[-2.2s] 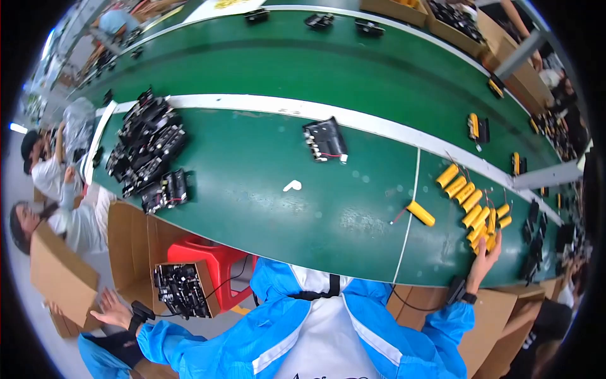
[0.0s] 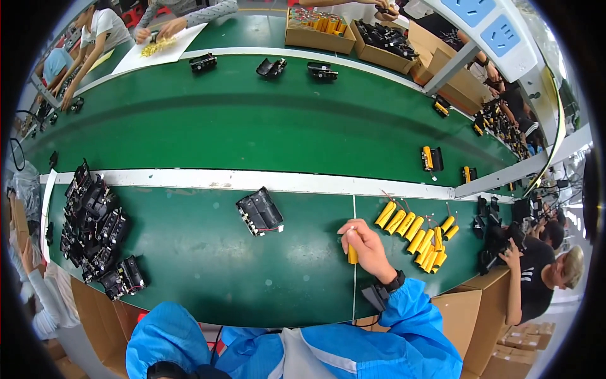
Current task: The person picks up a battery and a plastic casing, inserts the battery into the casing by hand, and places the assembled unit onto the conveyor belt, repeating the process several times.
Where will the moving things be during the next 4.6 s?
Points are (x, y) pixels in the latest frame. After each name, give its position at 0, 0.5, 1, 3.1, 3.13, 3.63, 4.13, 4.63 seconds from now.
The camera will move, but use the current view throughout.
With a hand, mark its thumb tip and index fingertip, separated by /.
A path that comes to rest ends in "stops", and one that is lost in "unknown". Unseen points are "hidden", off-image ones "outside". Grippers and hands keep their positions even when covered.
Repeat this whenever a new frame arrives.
black plastic casing: (259, 211) (259, 211) hidden (285, 237) (284, 237) (286, 237) (290, 240) (295, 228)
yellow battery: (352, 252) (322, 245) (326, 244) (318, 270) (318, 270) (319, 273) (313, 261) (319, 232)
black plastic casing: (322, 71) (322, 71) (335, 85) (233, 195) stops
right hand: (347, 237)/(338, 233) (337, 222)/(324, 225) (345, 214)/(336, 215) (284, 241)/(283, 242) (285, 242)/(283, 242) (282, 241)/(281, 242) (315, 272)/(309, 263) (313, 246)/(313, 227)

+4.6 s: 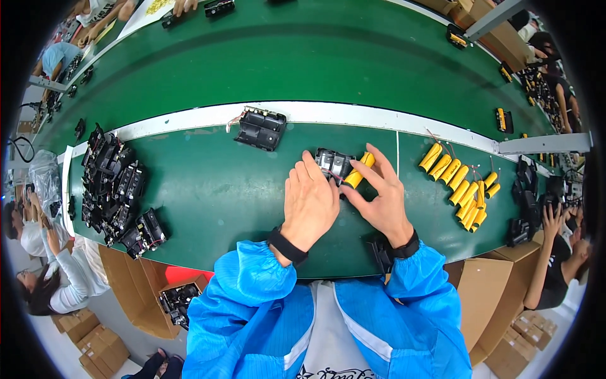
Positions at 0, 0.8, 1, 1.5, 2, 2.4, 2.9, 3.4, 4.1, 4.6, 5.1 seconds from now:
black plastic casing: (333, 165) (341, 158) (341, 159) (339, 156) (336, 166) (352, 158) (376, 153) (344, 68) stops
yellow battery: (359, 171) (347, 168) (346, 170) (346, 163) (341, 166) (357, 154) (367, 140) (336, 63) stops
black plastic casing: (260, 129) (260, 129) (260, 129) (260, 129) (260, 129) (260, 129) (260, 129) (260, 129) (345, 167) (348, 161) (347, 160)
yellow battery: (431, 156) (431, 156) (431, 156) (431, 156) (431, 156) (431, 156) (425, 165) (449, 208) (366, 205) (359, 201) (358, 202)
left hand: (330, 184)/(307, 153) (312, 195)/(320, 170) (312, 196)/(322, 175) (307, 194)/(322, 176) (315, 194)/(320, 169) (326, 176)/(316, 164) (331, 160)/(314, 144) (288, 95)/(274, 76) (337, 175)/(327, 152) (336, 174)/(329, 147) (338, 175)/(331, 152)
right hand: (352, 186)/(353, 165) (327, 192)/(326, 171) (327, 194)/(330, 171) (328, 191)/(329, 170) (321, 192)/(328, 155) (324, 190)/(332, 154) (428, 142)/(432, 140) (470, 187)/(467, 190) (362, 175)/(356, 176) (347, 162)/(345, 160) (347, 160)/(344, 159)

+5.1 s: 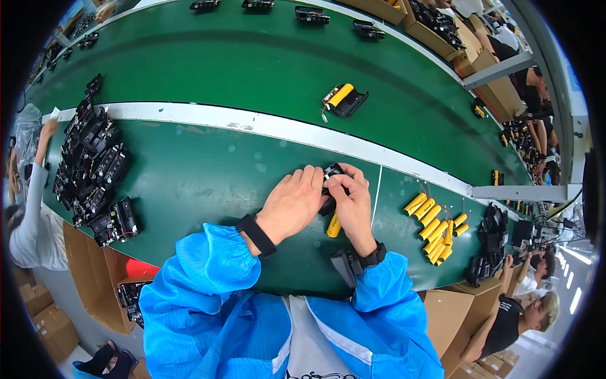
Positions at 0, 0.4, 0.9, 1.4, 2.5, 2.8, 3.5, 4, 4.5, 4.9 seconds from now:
black plastic casing: (331, 185) (332, 187) (336, 190) (348, 190) (351, 189) (348, 192) (346, 187) (348, 186) (346, 183) (341, 184)
yellow battery: (334, 226) (341, 224) (355, 211) (369, 202) (362, 217) (371, 204) (355, 194) (353, 194) (353, 190) (346, 190)
right hand: (330, 184)/(327, 183) (331, 183)/(328, 178) (353, 223)/(350, 205) (373, 208)/(375, 193) (347, 216)/(363, 213) (354, 213)/(368, 202) (336, 206)/(343, 193) (335, 206)/(341, 189) (337, 205)/(344, 187) (335, 203)/(349, 172)

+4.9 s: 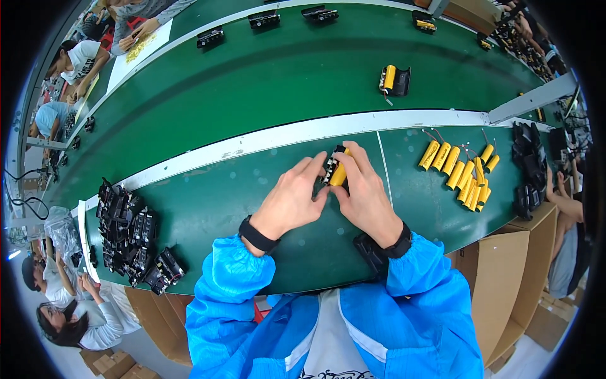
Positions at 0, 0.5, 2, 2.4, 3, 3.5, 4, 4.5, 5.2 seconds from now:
black plastic casing: (334, 168) (337, 163) (313, 72) (326, 70) (356, 65) stops
yellow battery: (341, 171) (344, 161) (310, 63) (323, 61) (355, 59) stops
black plastic casing: (320, 14) (320, 14) (320, 14) (335, 23) (305, 183) (322, 182) (320, 184) (320, 177) (315, 179)
yellow battery: (429, 154) (429, 154) (418, 154) (406, 173) (405, 176) (356, 206) hidden hidden hidden
left hand: (324, 189)/(329, 165) (331, 179)/(322, 163) (290, 76)/(280, 77) (344, 30)/(332, 17) (288, 182)/(311, 164) (317, 191)/(294, 175) (312, 201)/(294, 168) (311, 199)/(293, 166) (307, 202)/(291, 163)
right hand: (340, 187)/(338, 152) (333, 193)/(330, 157) (419, 141)/(416, 142) (412, 142)/(405, 142) (405, 147)/(397, 146) (341, 186)/(338, 186) (315, 187)/(314, 182) stops

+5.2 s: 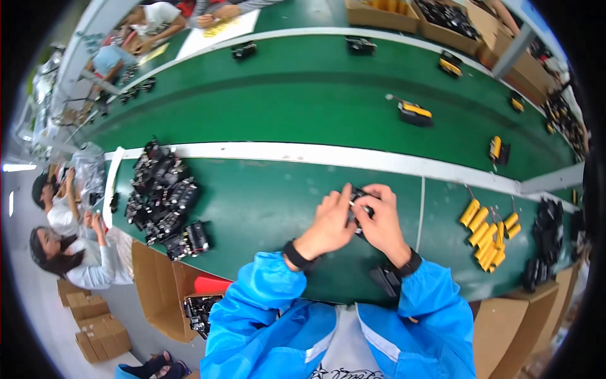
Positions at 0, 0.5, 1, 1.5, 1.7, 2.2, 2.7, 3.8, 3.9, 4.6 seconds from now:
black plastic casing: (359, 207) (362, 209) (362, 208) (362, 207) (362, 208) (362, 205) (365, 211) (373, 200) stops
yellow battery: hidden hidden (367, 233) (371, 237) (373, 238) (378, 242) (375, 234) (381, 205) (381, 205) (382, 200)
left hand: (349, 224)/(346, 185) (352, 228)/(349, 191) (353, 227)/(349, 192) (354, 227)/(349, 191) (355, 228)/(350, 193) (351, 224)/(350, 193) (365, 222)/(357, 193) (358, 227)/(359, 194) (357, 228)/(360, 196) (349, 225)/(357, 205)
right hand: (359, 210)/(359, 207) (357, 213)/(358, 209) (359, 213)/(358, 209) (358, 213)/(358, 209) (358, 214)/(359, 210) (358, 211)/(357, 208) (390, 228)/(395, 217) (366, 221)/(373, 205) (366, 221)/(372, 204) (358, 221)/(371, 194)

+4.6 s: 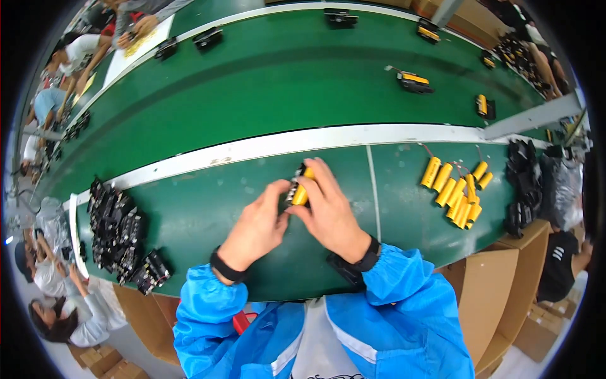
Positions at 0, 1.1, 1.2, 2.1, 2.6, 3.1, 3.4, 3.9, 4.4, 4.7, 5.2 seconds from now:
black plastic casing: (297, 187) (380, 86) stops
yellow battery: (304, 187) (375, 79) (371, 82) stops
black plastic casing: (341, 18) (341, 18) (341, 18) (284, 199) (305, 192) (311, 197) (314, 198) (316, 196) (328, 175) (321, 176) (314, 178)
yellow battery: (430, 171) (406, 161) (404, 160) (368, 206) hidden hidden hidden hidden (336, 203) (322, 175) (302, 188)
left hand: (287, 216)/(290, 193) (354, 89)/(336, 82) (356, 61)/(342, 55) (263, 202)/(281, 183) (294, 210)/(272, 189) (293, 216)/(276, 185) (293, 216)/(276, 185) (295, 216)/(281, 188) (296, 203)/(280, 185) (297, 206)/(280, 190) (288, 209)/(271, 184)
right hand: (296, 209)/(300, 177) (410, 160)/(414, 152) (403, 159)/(405, 151) (362, 178)/(355, 184) (303, 198)/(300, 195) (298, 204)/(295, 198) (299, 203)/(296, 197) (297, 201)/(295, 198) (343, 216)/(334, 196) (328, 190)/(313, 171) (294, 211)/(289, 193)

